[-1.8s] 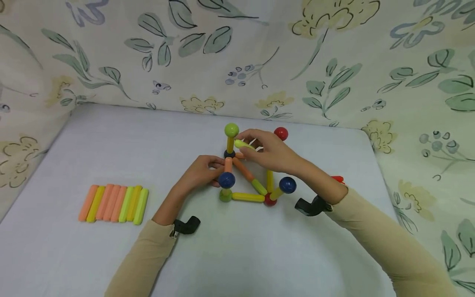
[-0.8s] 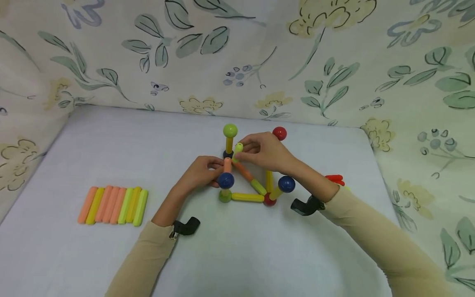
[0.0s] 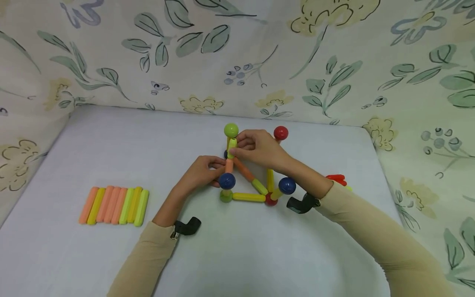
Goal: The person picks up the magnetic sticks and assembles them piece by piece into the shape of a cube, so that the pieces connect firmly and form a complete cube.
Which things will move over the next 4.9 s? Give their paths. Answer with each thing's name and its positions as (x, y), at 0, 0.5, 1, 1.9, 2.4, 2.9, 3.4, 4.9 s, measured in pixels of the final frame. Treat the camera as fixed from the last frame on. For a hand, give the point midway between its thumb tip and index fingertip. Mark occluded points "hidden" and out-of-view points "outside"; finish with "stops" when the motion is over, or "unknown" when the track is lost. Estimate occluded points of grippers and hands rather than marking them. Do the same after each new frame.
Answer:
long lime-green magnetic stick: (142, 208) (142, 208) (142, 208) (142, 208) (142, 208) (142, 208) hidden (186, 165)
left hand: (226, 167) (225, 166) (225, 168) (225, 168) (226, 166) (219, 164) (167, 176) (185, 166)
right hand: (231, 149) (231, 152) (253, 154) (278, 169) (271, 175) stops

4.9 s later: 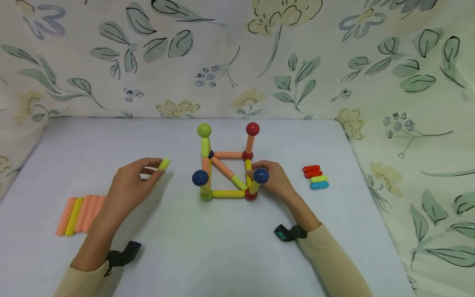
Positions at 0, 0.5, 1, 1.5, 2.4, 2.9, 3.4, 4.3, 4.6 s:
long lime-green magnetic stick: (163, 167) (194, 132) (222, 135) (223, 143) stops
left hand: (162, 168) (198, 126) (224, 130) (226, 137) (223, 137) (199, 132) (202, 170) stops
right hand: (249, 170) (250, 170) (249, 170) (249, 170) (249, 170) (249, 171) (250, 170) (303, 180) (315, 189)

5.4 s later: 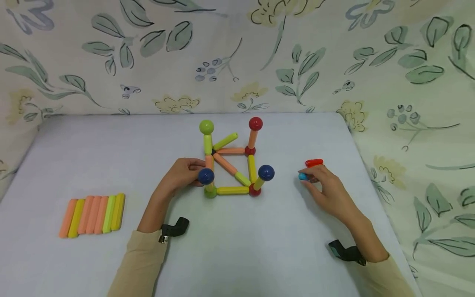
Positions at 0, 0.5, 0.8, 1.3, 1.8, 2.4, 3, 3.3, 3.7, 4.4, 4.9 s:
short blue magnetic stick: (305, 177) (273, 131) (250, 121) (242, 126) (242, 128) stops
right hand: (302, 180) (274, 129) (251, 117) (242, 121) (246, 122) (247, 121) (245, 136) (247, 139) (247, 138) (268, 155) (274, 171)

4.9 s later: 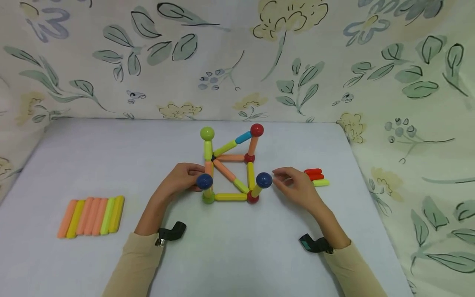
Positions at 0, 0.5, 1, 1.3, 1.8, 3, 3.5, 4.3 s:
long yellow magnetic stick: (117, 214) (117, 214) (117, 214) (117, 214) (117, 214) (139, 201) (165, 184) (187, 170)
left hand: (206, 175) (206, 175) (207, 174) (206, 175) (173, 174) (137, 201) (163, 179) (185, 163)
right hand: (273, 178) (264, 182) (253, 179) stops

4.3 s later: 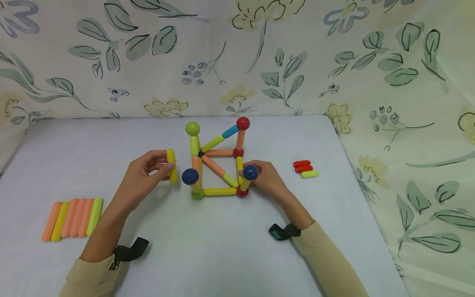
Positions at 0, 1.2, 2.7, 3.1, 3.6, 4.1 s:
long yellow magnetic stick: (172, 167) (170, 145) (242, 161) (241, 159) stops
left hand: (171, 160) (171, 142) (242, 164) stops

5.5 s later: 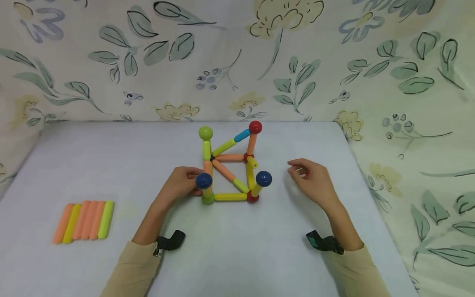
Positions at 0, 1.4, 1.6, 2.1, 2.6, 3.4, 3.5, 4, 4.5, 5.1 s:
short lime-green magnetic stick: hidden (277, 172) (266, 167) (260, 169) (258, 170) stops
right hand: (287, 170) (276, 175) (267, 169) (264, 171) (260, 172) (258, 177) (259, 176) (254, 169) (250, 171) (251, 172)

